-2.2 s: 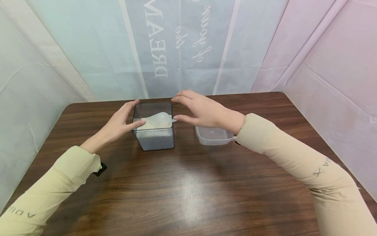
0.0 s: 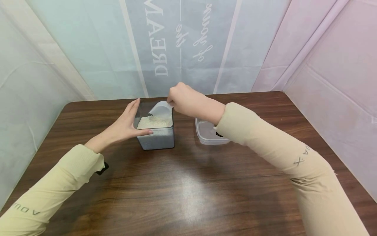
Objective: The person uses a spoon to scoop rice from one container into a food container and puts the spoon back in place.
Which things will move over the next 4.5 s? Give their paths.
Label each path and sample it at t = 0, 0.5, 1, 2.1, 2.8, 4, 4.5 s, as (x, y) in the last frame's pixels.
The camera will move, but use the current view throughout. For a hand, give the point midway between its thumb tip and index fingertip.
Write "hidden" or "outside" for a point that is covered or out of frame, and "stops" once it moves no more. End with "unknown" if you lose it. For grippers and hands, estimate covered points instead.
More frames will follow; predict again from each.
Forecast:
translucent plastic scoop: (161, 109) (166, 107) (168, 107) (165, 114) (162, 117) (158, 118) (156, 118)
right hand: (180, 98) (178, 94) (179, 91) (170, 99) (169, 107) (162, 115) (159, 114)

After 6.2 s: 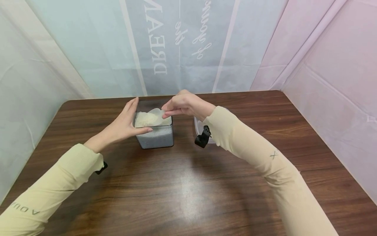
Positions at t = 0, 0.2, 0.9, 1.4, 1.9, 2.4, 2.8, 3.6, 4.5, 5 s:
translucent plastic scoop: (153, 116) (153, 116) (154, 113) (154, 110) (157, 107) (158, 105) (162, 103) (179, 99) (193, 100) (201, 100)
right hand: (164, 109) (165, 109) (169, 106) (171, 104) (176, 100) (179, 99) (184, 99) (201, 95) (216, 98) (224, 99)

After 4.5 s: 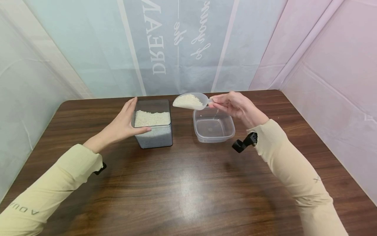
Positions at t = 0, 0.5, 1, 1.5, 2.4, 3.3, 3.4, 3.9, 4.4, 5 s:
translucent plastic scoop: (192, 102) (200, 102) (206, 104) (212, 109) (214, 116) (216, 118) (216, 118) (219, 117) (221, 114) (217, 108)
right hand: (215, 99) (223, 100) (229, 103) (236, 108) (236, 115) (233, 115) (233, 115) (234, 115) (238, 112) (234, 106)

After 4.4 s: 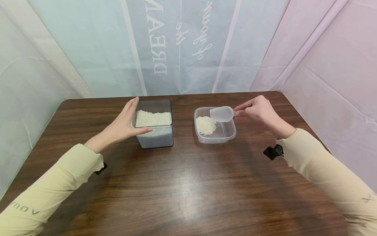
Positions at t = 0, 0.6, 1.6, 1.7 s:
translucent plastic scoop: (223, 114) (219, 108) (200, 101) (196, 100)
right hand: (239, 112) (235, 107) (217, 98) (213, 97)

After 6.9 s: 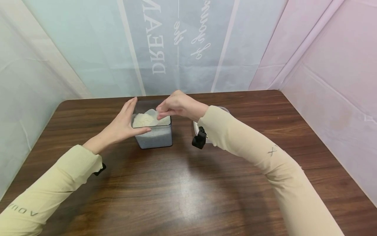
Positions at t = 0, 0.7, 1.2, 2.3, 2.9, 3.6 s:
translucent plastic scoop: (150, 117) (151, 116) (152, 114) (156, 110) (162, 105) (175, 101)
right hand: (158, 111) (163, 108) (168, 106) (176, 103) (185, 99) (198, 97)

